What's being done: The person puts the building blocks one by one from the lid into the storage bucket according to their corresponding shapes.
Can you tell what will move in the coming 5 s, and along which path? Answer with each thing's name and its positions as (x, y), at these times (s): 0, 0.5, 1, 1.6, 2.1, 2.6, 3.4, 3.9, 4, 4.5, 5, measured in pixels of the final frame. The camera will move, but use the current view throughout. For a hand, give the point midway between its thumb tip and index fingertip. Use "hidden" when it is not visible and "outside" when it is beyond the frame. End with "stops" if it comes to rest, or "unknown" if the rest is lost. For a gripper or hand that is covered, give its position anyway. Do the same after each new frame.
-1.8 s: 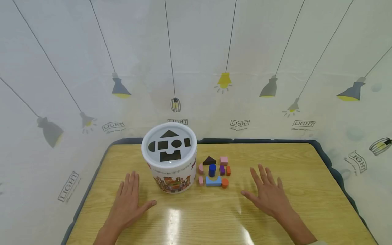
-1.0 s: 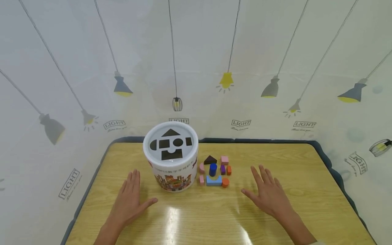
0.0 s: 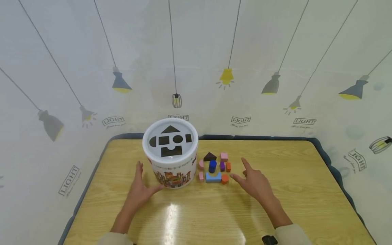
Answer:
orange cylinder block: (225, 178) (225, 178) (225, 178) (225, 178) (225, 178) (225, 175) (223, 171) (218, 168) (218, 167) (213, 163) (206, 158)
left hand: (154, 170) (157, 170) (164, 169) stops
right hand: (236, 164) (230, 169) (226, 175) (224, 174) (224, 174) (224, 173) (221, 168) (217, 166) (216, 165) (212, 162) (204, 157)

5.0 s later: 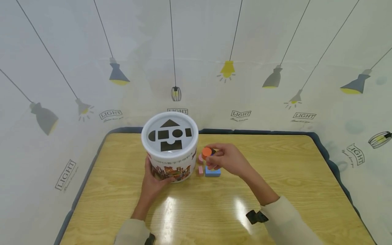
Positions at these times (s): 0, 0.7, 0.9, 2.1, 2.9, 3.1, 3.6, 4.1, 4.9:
orange cylinder block: (207, 152) (197, 146) (194, 145) (185, 135) (179, 130) (178, 129) hidden hidden (176, 146)
right hand: (205, 152) (196, 145) (193, 145) (184, 135) (176, 131) (176, 131) (178, 130) (178, 131) (189, 130)

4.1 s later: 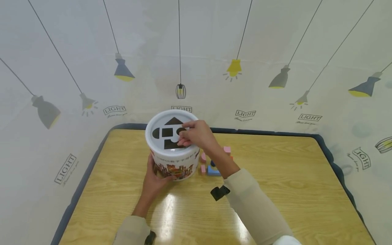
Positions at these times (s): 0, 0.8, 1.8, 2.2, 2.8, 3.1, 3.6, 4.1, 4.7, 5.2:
right hand: (182, 129) (194, 129) (211, 137) (213, 146) (213, 157) (212, 160) (214, 165) (214, 169) stops

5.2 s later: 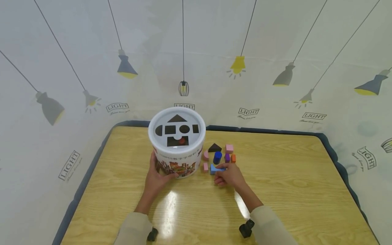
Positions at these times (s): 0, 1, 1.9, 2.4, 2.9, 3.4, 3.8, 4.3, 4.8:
light blue arch block: (217, 169) (216, 162) (213, 154) (213, 151) (212, 148) (213, 141) (212, 137) (197, 135) (184, 137)
right hand: (215, 169) (214, 161) (211, 155) (211, 151) (211, 147) (211, 142) (209, 139) (196, 137) (184, 138)

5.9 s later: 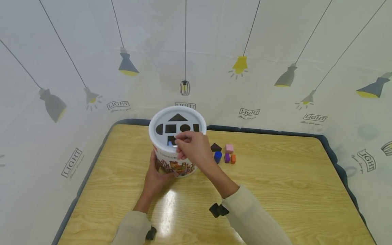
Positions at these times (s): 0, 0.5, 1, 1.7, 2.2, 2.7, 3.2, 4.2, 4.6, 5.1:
small pink rectangular block: (206, 166) (206, 166) (206, 166) (206, 166) (206, 166) (206, 166) (206, 166) (208, 158) (208, 151) (207, 148)
right hand: (177, 139) (188, 136) (205, 134) (207, 148) (205, 157) (204, 162) (203, 163) (206, 155) (206, 150) (205, 147)

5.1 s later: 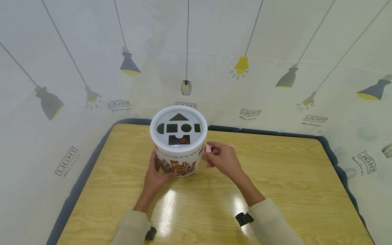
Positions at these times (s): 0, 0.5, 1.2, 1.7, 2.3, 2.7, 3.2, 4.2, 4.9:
small pink rectangular block: (208, 148) (208, 145) (211, 136) (206, 131) (202, 127) (198, 125) hidden hidden hidden
right hand: (205, 147) (205, 144) (208, 135) (204, 130) (200, 125) (197, 125) (197, 125) (219, 126) (227, 135)

